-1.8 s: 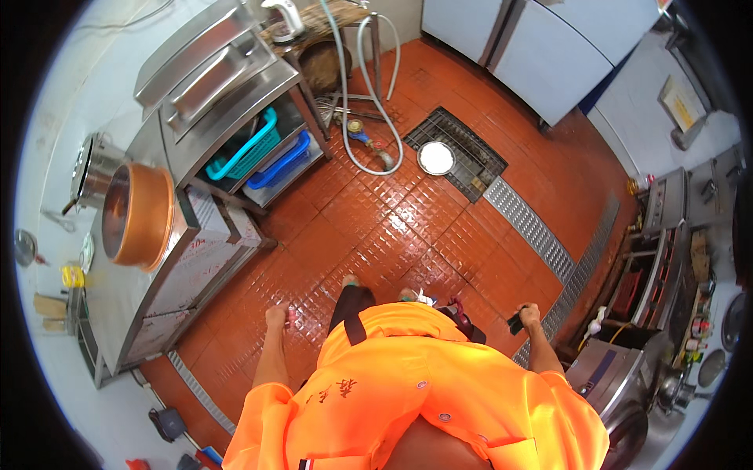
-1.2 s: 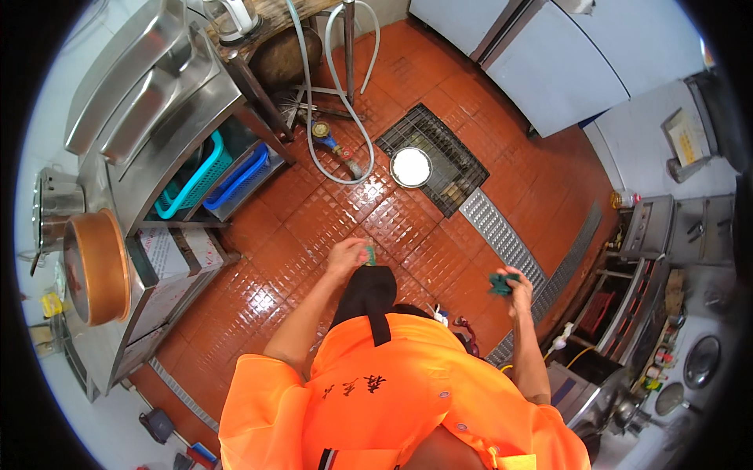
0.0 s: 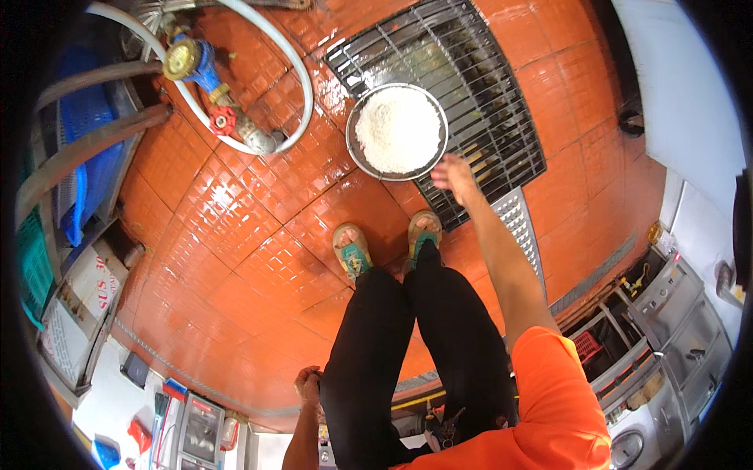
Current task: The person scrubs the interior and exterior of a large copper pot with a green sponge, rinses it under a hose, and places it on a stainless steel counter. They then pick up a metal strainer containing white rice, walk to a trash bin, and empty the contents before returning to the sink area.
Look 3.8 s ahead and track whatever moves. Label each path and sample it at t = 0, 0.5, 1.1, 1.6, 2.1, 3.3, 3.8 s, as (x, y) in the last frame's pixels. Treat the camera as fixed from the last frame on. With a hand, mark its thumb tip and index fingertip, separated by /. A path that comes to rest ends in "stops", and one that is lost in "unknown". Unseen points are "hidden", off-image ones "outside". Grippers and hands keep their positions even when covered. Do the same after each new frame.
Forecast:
round metal mesh strainer: (397, 132) (394, 135) (456, 218) (443, 396) (172, 411) (118, 393) (120, 396)
green scouring sponge: (286, 413) (305, 414) (324, 415) (335, 441) (373, 441) (238, 434) (188, 429)
white rice: (398, 129) (395, 132) (456, 208) (462, 296) (171, 369) (116, 379) (120, 381)
left hand: (314, 376)/(315, 368) (316, 375)/(318, 367) (316, 393)/(316, 395) (318, 437)/(317, 430) (363, 444)/(366, 439) (238, 433)/(237, 432) (186, 427)/(185, 426)
right hand: (443, 162)/(442, 158) (429, 162)/(431, 148) (483, 249)/(486, 228) (533, 335)/(534, 295) (200, 423)/(179, 398) (113, 393)/(112, 390) (114, 392)/(113, 389)

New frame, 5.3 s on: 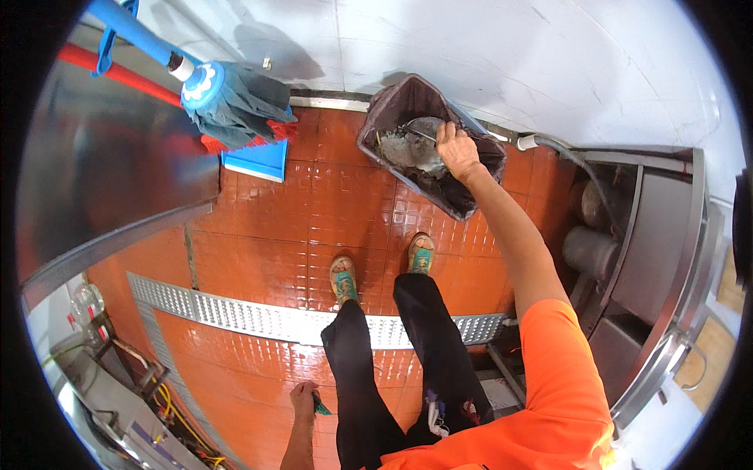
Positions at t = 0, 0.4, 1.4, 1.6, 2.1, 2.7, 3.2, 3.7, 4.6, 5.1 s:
round metal mesh strainer: (421, 143) (425, 145) (460, 136) (521, 151) (561, 353) (552, 417) (515, 459) outside outside outside
green scouring sponge: (320, 405) (327, 402) (320, 393) (312, 382) (303, 329) (526, 364) (561, 385) (530, 458) outside outside
left hand: (310, 383)/(315, 387) (315, 377)/(322, 382) (310, 368)/(315, 372) (306, 353)/(310, 359) (326, 288)/(327, 302) (552, 350)/(541, 357) (565, 389)/(559, 389) outside/(511, 463) outside outside
right hand: (450, 145)/(447, 124) (447, 155)/(443, 142) (505, 147)/(503, 129) (554, 199)/(553, 183) (542, 397)/(552, 380) (520, 445)/(528, 434) outside outside outside outside

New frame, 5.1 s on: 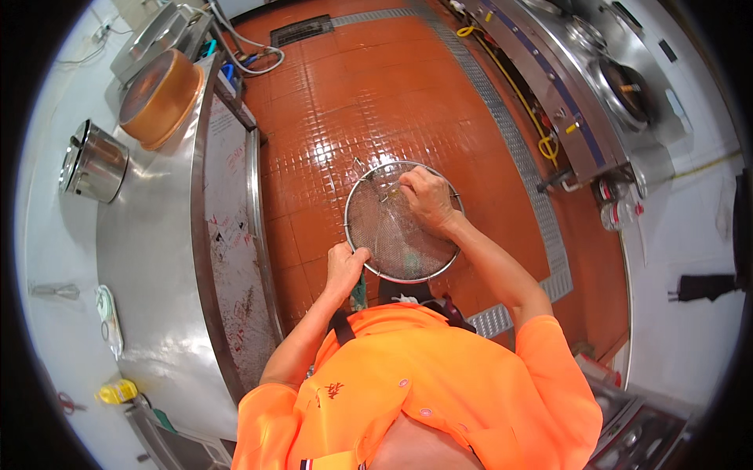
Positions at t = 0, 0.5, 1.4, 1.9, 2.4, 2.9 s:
round metal mesh strainer: (402, 221) (417, 175) (406, 154) (373, 104) (324, 58) (284, 28)
green scouring sponge: (359, 291) (393, 249) (387, 218) (351, 144) (307, 84) (280, 39)
left hand: (365, 255)/(363, 264) (390, 212)/(392, 224) (380, 186)/(383, 194) (348, 123)/(350, 132) (306, 70)/(306, 78) (275, 35)/(278, 38)
right hand: (406, 186)/(407, 182) (408, 154)/(409, 153) (428, 115)/(423, 115) (405, 74)/(402, 76) (382, 34)/(381, 35) (340, 0)/(340, 2)

